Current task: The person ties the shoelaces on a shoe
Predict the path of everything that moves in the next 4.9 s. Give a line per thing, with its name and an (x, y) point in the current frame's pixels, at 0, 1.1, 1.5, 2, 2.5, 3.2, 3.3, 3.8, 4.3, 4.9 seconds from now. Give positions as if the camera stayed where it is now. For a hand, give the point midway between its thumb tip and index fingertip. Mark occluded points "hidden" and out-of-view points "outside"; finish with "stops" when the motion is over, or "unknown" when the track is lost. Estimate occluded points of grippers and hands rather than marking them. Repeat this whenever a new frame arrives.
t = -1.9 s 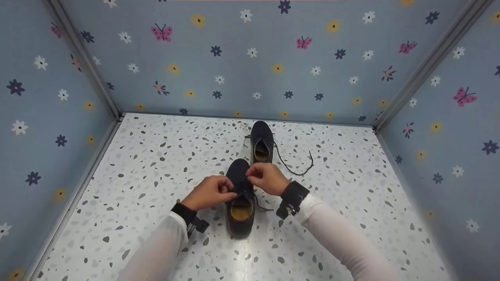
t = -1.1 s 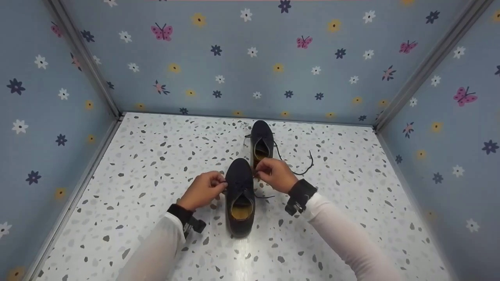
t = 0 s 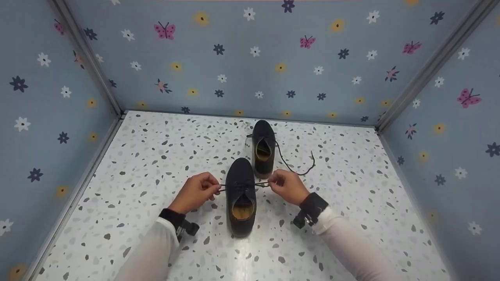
left hand: (214, 183) (218, 183) (219, 182) (222, 181) (228, 180) (226, 185) (224, 186) (211, 190) (202, 191) (203, 193)
right hand: (264, 180) (247, 179) (248, 179) (257, 177) (261, 177) (258, 184) (260, 182) (266, 180) (273, 185) (270, 191)

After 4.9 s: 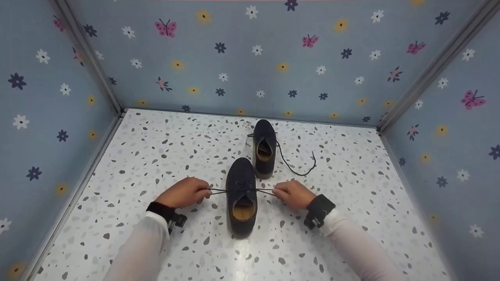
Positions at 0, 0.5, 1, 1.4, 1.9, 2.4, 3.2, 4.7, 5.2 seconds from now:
dark navy lace-up shoe: (241, 197) (242, 198) (242, 198) (231, 194) (203, 174) (198, 171) stops
dark navy lace-up shoe: (265, 148) (265, 148) (265, 148) (265, 148) (265, 148) (265, 149) (266, 180) (267, 199) (267, 199)
left hand: (204, 193) (221, 189) (231, 197) (218, 186) (190, 169) (186, 168) (230, 163) (248, 190) (248, 186)
right hand: (271, 191) (264, 189) (267, 167) (264, 161) (261, 158) (261, 162) (267, 197) (289, 185) (297, 184)

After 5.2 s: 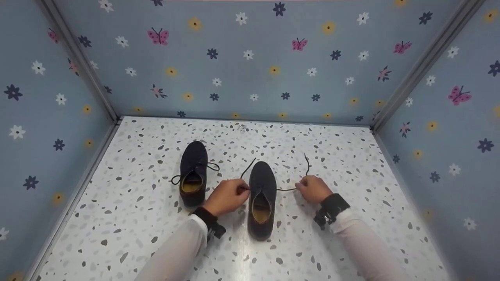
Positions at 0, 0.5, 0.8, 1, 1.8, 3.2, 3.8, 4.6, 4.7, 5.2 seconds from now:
left hand: (244, 187) (238, 173) (241, 171) (244, 169) (247, 157) (270, 167) (266, 167) (262, 165) (261, 165) (256, 165)
right hand: (293, 184) (294, 185) (296, 178) (296, 166) (298, 174) (262, 141) (260, 141) (276, 161) (274, 167) (272, 175)

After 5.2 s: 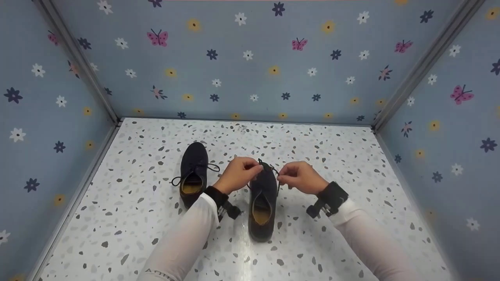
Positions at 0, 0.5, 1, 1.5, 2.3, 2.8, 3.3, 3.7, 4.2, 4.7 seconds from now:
left hand: (256, 166) (252, 169) (250, 172) (248, 183) (248, 184) (249, 184) (247, 180) (249, 177) (243, 166) (232, 165)
right hand: (272, 176) (266, 176) (261, 187) (262, 186) (260, 180) (262, 182) (274, 158) (284, 155) (301, 155) (318, 165)

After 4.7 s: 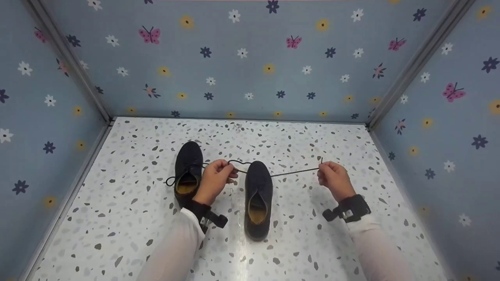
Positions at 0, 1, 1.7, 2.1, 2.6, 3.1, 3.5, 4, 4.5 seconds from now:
dark navy lace-up shoe: (259, 201) (259, 200) (260, 194) (261, 190) (263, 192) stops
left hand: (227, 164) (213, 171) (205, 167) (208, 170) (235, 186) (224, 174) (219, 158) (224, 162) (227, 159)
right hand: (313, 164) (327, 174) (338, 174) (340, 173) (334, 165) (335, 164) (331, 158) (307, 161) (286, 179)

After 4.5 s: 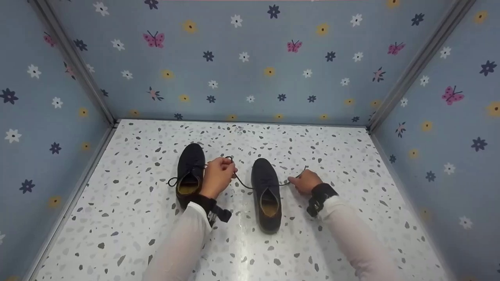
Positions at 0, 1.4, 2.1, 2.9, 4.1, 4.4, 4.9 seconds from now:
left hand: (229, 160) (244, 169) (253, 180) (256, 179) (241, 168) stops
right hand: (287, 181) (291, 171) (246, 149) (259, 172) (264, 173) stops

